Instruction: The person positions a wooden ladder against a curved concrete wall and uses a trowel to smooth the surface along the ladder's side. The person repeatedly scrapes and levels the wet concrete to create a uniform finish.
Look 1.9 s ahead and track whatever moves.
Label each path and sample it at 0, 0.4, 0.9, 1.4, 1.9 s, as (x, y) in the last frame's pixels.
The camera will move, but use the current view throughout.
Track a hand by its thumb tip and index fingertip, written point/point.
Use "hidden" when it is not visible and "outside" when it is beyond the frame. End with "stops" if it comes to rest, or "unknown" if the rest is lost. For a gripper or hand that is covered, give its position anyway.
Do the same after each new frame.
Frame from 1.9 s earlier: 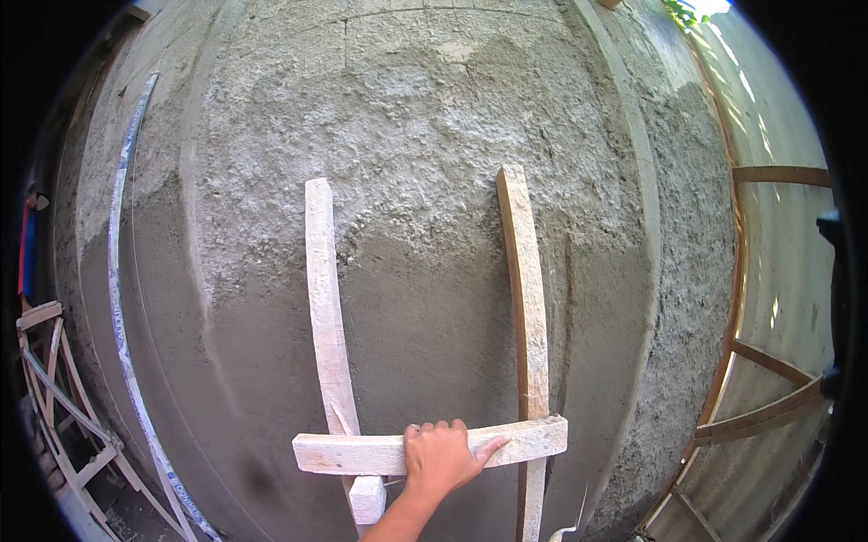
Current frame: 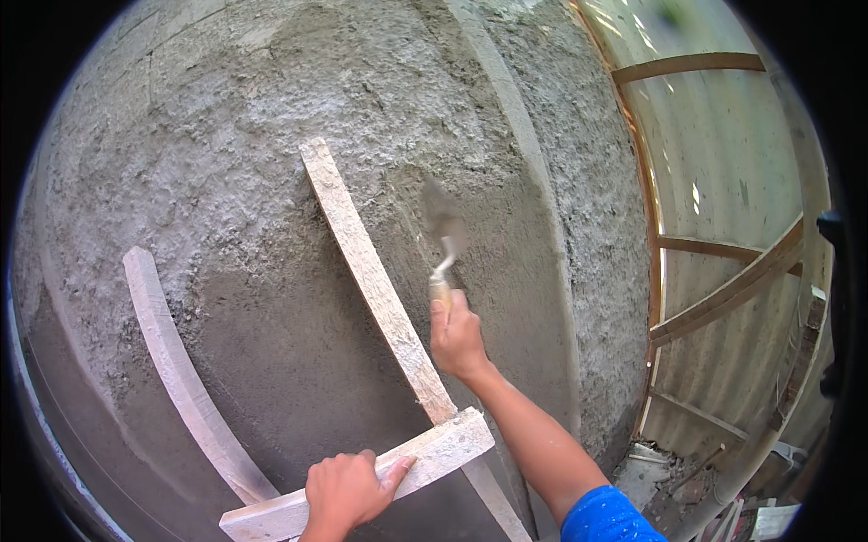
metal trowel with wooden handle: (448, 244) (440, 239) (451, 231) (446, 236) (449, 262)
right hand: (439, 301)/(444, 304) (429, 297)/(445, 302) (432, 289)/(448, 297) (433, 296)/(450, 303) (438, 319)/(454, 326)

